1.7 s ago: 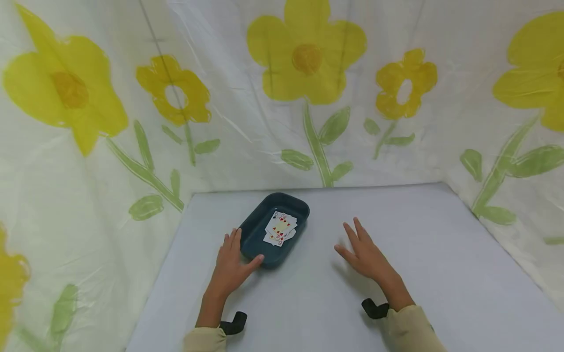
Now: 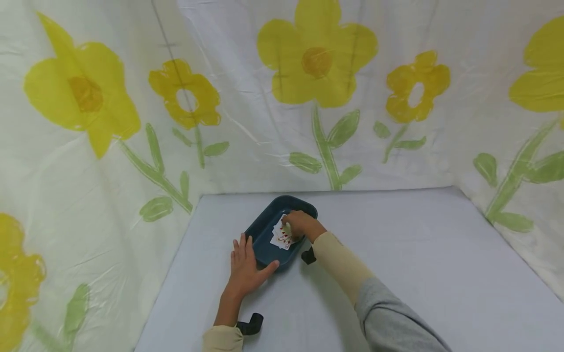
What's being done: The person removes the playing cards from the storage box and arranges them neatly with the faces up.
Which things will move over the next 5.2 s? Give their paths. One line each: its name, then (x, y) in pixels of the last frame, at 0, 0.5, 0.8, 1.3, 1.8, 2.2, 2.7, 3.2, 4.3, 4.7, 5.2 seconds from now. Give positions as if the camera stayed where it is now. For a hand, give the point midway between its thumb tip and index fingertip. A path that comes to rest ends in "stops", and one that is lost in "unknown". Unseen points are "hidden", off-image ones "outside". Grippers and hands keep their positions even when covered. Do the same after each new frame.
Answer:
red four playing card: (286, 232) (282, 228) (284, 226) (282, 223) (322, 207) (336, 215) (330, 225) (333, 227) stops
right hand: (285, 233) (285, 232) (287, 228) (286, 220) (326, 208) (339, 220) (327, 228) (333, 234) (312, 206) (280, 213) (281, 225)

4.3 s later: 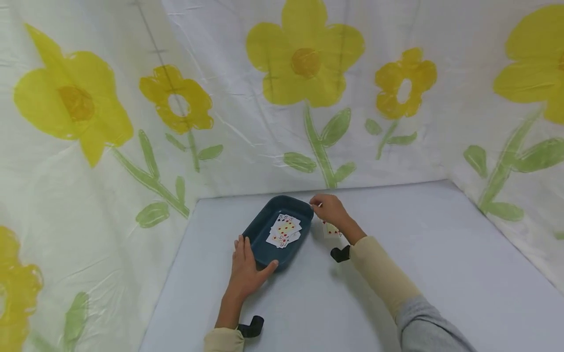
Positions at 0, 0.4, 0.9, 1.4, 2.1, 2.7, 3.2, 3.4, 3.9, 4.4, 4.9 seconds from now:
six of diamonds playing card: (285, 230) (285, 230) (282, 233) (282, 231) (292, 212) (341, 216) (357, 224) stops
right hand: (308, 206) (277, 214) (279, 225) (285, 226) (292, 208) (343, 214) (358, 221) (359, 222) (359, 223) (359, 224) (352, 214)

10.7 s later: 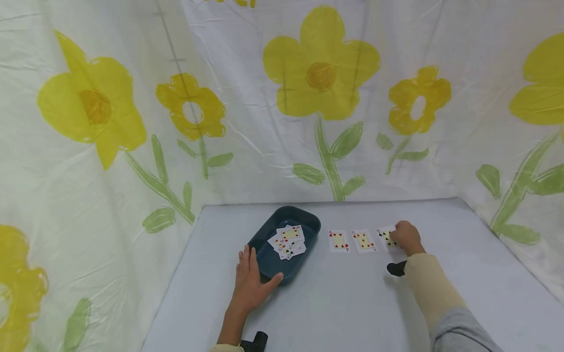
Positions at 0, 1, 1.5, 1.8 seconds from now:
right hand: (394, 235) (392, 235) (350, 210) (319, 204)

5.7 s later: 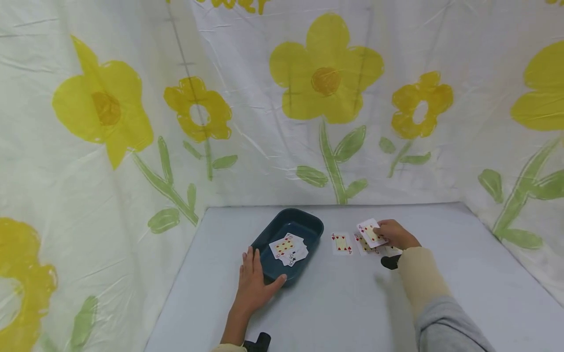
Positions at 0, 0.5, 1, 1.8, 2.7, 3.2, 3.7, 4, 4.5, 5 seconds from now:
four of diamonds playing card: hidden (403, 238) (408, 239) (417, 239) stops

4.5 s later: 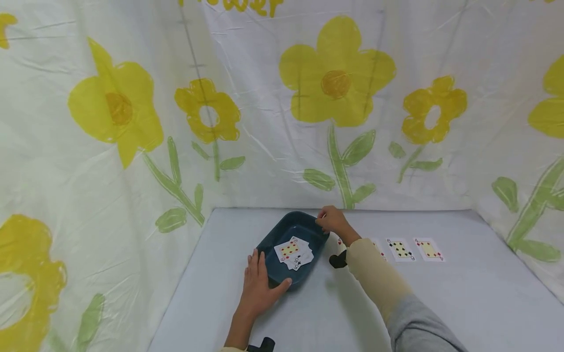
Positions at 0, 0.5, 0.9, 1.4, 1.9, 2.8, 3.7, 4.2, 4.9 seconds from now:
six of hearts playing card: (288, 249) (288, 249) (288, 249) (286, 252) (284, 243) (292, 236) (315, 232) (342, 252) (352, 275)
right hand: (315, 222) (295, 232) (286, 239) (281, 252) (282, 239) (291, 227) (314, 225) (342, 246) (352, 267)

